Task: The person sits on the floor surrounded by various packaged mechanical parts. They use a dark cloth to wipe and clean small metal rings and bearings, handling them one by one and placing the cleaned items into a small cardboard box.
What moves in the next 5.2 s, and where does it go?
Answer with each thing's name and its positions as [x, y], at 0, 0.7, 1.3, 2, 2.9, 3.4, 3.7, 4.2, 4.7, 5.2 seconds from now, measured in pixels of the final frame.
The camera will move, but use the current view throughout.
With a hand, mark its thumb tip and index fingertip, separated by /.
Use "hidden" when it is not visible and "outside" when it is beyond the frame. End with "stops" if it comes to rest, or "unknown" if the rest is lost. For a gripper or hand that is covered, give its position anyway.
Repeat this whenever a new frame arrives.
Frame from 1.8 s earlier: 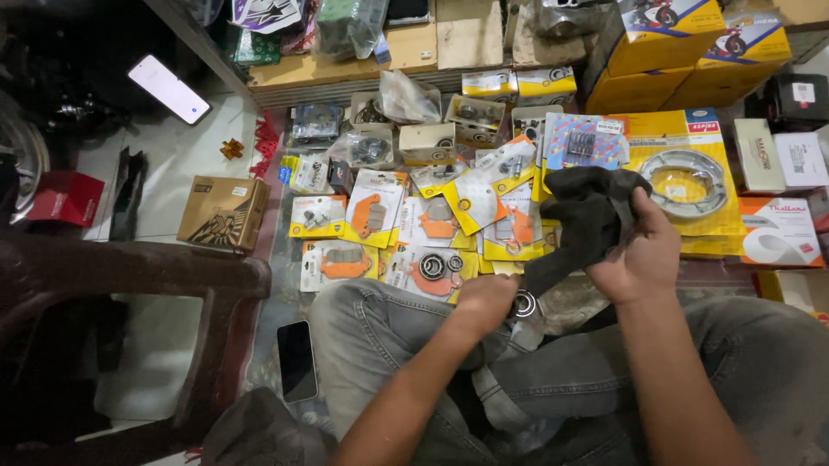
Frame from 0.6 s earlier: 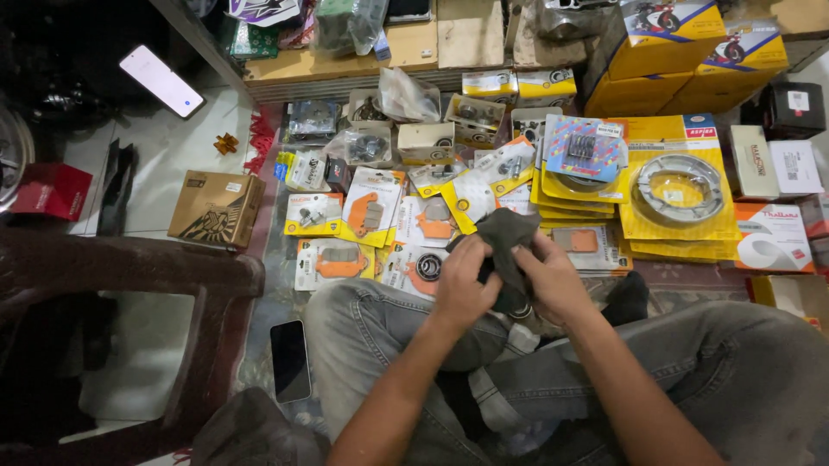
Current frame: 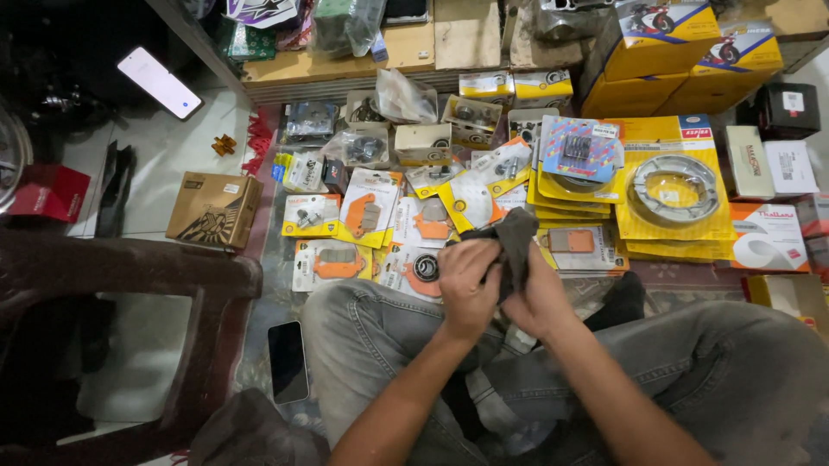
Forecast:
dark cloth: [513, 246] [506, 246] [553, 231] [518, 284] [522, 257] [568, 233] [569, 234] [565, 229] [558, 233] [634, 217]
steel ball bearing: hidden hidden [508, 242] [494, 253] [458, 240] [430, 266] stops
steel ball bearing: [517, 308] [517, 308] [517, 308] [517, 308] [517, 308] [517, 308] [517, 308] [525, 310] [530, 310] [514, 262]
left hand: [499, 265]/[501, 244] [499, 263]/[499, 242] [502, 257]/[504, 248] [497, 280]/[496, 235] [448, 224]/[469, 225] [430, 244]/[428, 243] [443, 254]/[442, 245] [522, 312]/[521, 303] [535, 326]/[521, 306] [499, 272]/[519, 241]
right hand: [527, 237]/[507, 235] [519, 244]/[499, 240] [564, 228]/[559, 217] [518, 261]/[501, 263] [549, 237]/[524, 228] [611, 208]/[582, 198] [608, 210]/[578, 200] [608, 206]/[578, 194] [596, 203]/[566, 196] [689, 196]/[650, 179]

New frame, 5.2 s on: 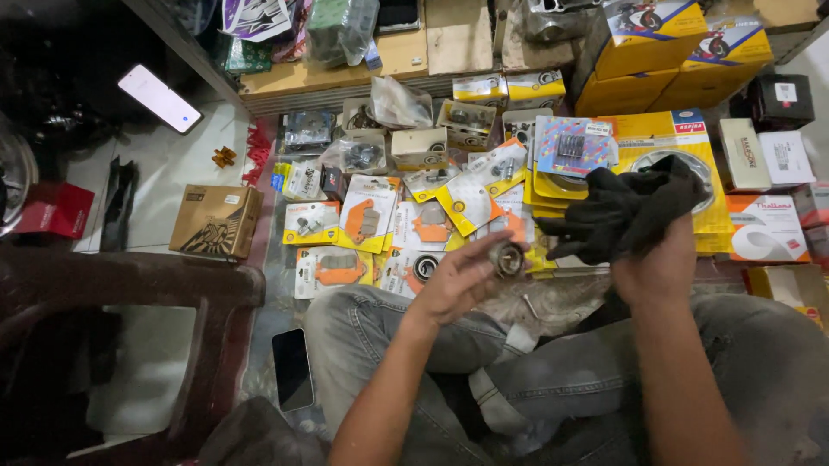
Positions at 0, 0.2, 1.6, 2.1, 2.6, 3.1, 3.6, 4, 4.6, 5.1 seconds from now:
dark cloth: [624, 211] [580, 226] [518, 247] [515, 262] [524, 247] [519, 250] [516, 235] [506, 230] [524, 238] [518, 242]
steel ball bearing: [506, 259] [498, 244] hidden [505, 258] [506, 259] [506, 260] hidden hidden hidden [503, 250]
left hand: [494, 270]/[514, 239] [477, 246]/[503, 223] [489, 278]/[495, 259] [501, 270]/[498, 252] [495, 276]/[504, 254] [499, 269]/[502, 250] [499, 273]/[500, 264] [498, 273]/[498, 264] [502, 269]/[501, 255] [504, 263]/[498, 242]
right hand: [677, 189]/[638, 173] [586, 247]/[588, 224] [517, 253]/[511, 246] [497, 277]/[494, 257] [523, 247]/[511, 237] [523, 235]/[493, 240] [520, 239]/[535, 225] [524, 238]/[524, 241] [514, 238]/[506, 247] [530, 227]/[508, 236]

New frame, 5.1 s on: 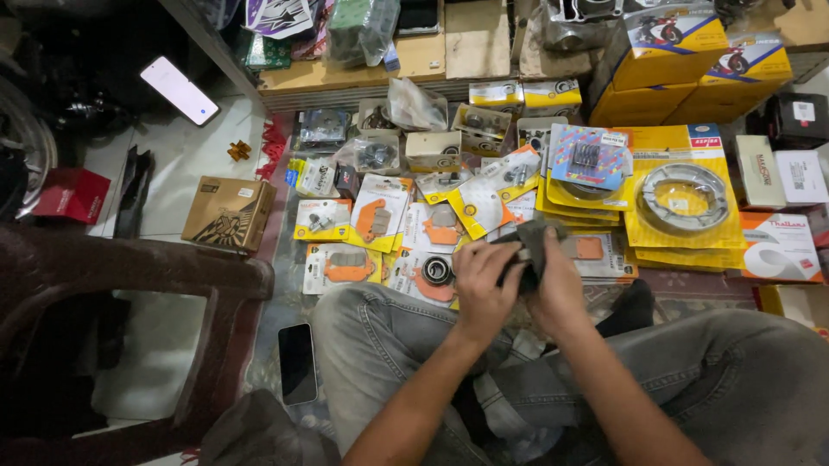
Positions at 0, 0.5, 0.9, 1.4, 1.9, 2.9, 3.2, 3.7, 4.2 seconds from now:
dark cloth: [534, 249] [514, 247] [547, 234] [514, 243] [531, 234] [520, 243] [535, 231] [515, 270] [517, 280]
steel ball bearing: [522, 255] [518, 261] hidden hidden hidden [497, 231] [501, 236] [502, 242] [503, 250]
left hand: [520, 268]/[516, 247] [517, 270]/[511, 254] [518, 266]/[515, 247] [512, 266]/[509, 245] [515, 269]/[511, 250] [495, 242]/[487, 219] [501, 249]/[493, 218] [510, 262]/[499, 220] [510, 273]/[506, 229]
right hand: [547, 234]/[524, 242] [516, 256]/[512, 246] [526, 242]/[523, 240] [542, 233]/[518, 229] [523, 242]/[522, 245] [529, 249]/[520, 249] [542, 243]/[535, 232] [523, 250]/[517, 258] [522, 254]/[512, 258]

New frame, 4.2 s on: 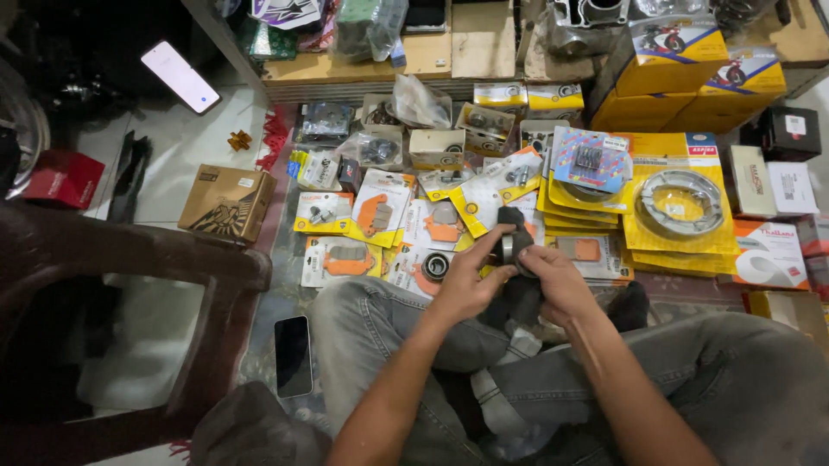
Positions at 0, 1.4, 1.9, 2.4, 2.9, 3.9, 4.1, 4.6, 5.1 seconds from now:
dark cloth: [518, 278] [636, 238] [611, 250] [514, 255] [517, 258] [600, 306] stops
steel ball bearing: [506, 247] [484, 292] stops
small metal ring: hidden hidden [531, 272] hidden hidden [529, 255] [528, 255] [492, 229] hidden
left hand: [513, 271]/[511, 227] [536, 309]/[541, 304] [536, 284]/[540, 276] [506, 250]/[510, 247] [501, 251]/[507, 239] [522, 266]/[523, 258] [522, 258]/[523, 253] [496, 233]/[494, 224] [452, 141]/[446, 128]
right hand: [524, 253]/[513, 256] [706, 212]/[679, 195] [669, 217]/[650, 204] [529, 259]/[527, 247] [529, 254]/[534, 245] [554, 257]/[546, 240] [535, 268]/[525, 265] [518, 309]/[525, 297] [497, 274]/[499, 270]

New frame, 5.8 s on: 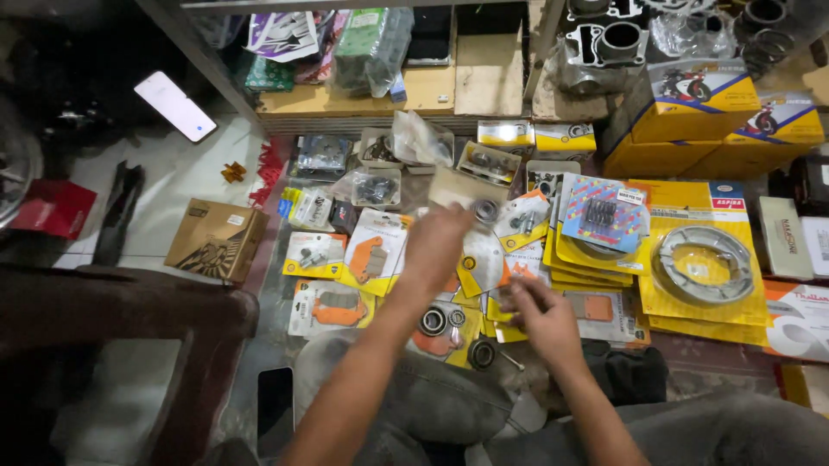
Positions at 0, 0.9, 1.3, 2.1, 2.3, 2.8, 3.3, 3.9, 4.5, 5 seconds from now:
steel ball bearing: [433, 320] [433, 320] [433, 320] [433, 320] [433, 320] [433, 320] [433, 320] [429, 326] [498, 325] [500, 333]
steel ball bearing: [482, 353] [482, 353] [491, 351] [516, 346] [512, 337] [509, 331] [507, 326] [357, 292] [473, 306] hidden
small open cardboard box: [468, 198] [432, 323] [448, 336] [499, 357] [508, 356] [500, 357] [505, 353] [363, 309] [474, 336] [494, 353]
left hand: [457, 233]/[466, 224] [404, 322]/[437, 298] [403, 320]/[451, 296] [477, 320]/[509, 322] [482, 319]/[512, 329] [475, 318]/[509, 325] [478, 319]/[514, 329] [326, 306]/[359, 281] [432, 306]/[473, 305] [465, 314]/[506, 322]
right hand: [519, 290]/[511, 282] [491, 356]/[493, 336] [480, 378]/[485, 342] [511, 380]/[518, 331] [510, 370]/[518, 329] [499, 364]/[497, 346] [521, 375]/[512, 363] [422, 349]/[427, 313] [486, 368]/[498, 334] [502, 366]/[499, 345]

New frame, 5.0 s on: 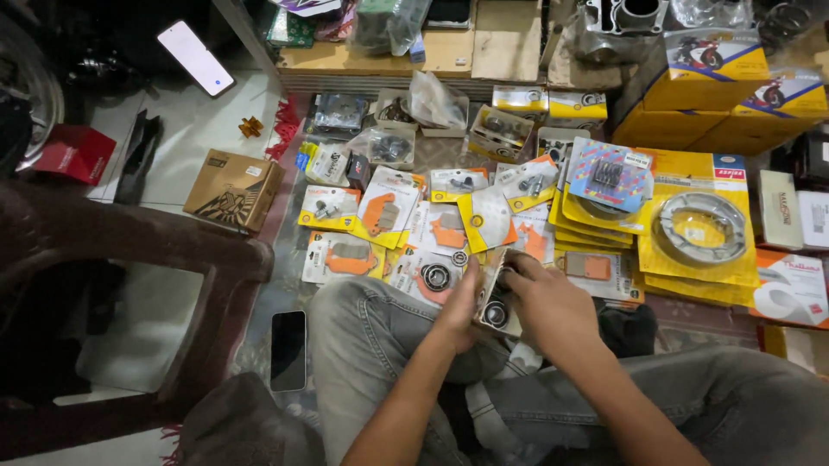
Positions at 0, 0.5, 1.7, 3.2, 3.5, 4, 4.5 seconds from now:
steel ball bearing: [437, 276] [437, 276] [465, 248] hidden hidden hidden hidden
small open cardboard box: [500, 294] [497, 279] [466, 263] [468, 273] [470, 266] [477, 274] [503, 285]
left hand: [474, 258]/[512, 268] [463, 253]/[502, 261] [426, 245]/[462, 240] [447, 252]/[469, 261] [433, 246]/[472, 247] [439, 250]/[483, 256] [469, 255]/[505, 266]
right hand: [509, 300]/[507, 281] [521, 259]/[520, 249] [492, 302]/[482, 291] [493, 314]/[479, 307] [527, 292]/[516, 296] [533, 299]/[537, 294] [518, 323]/[506, 289]

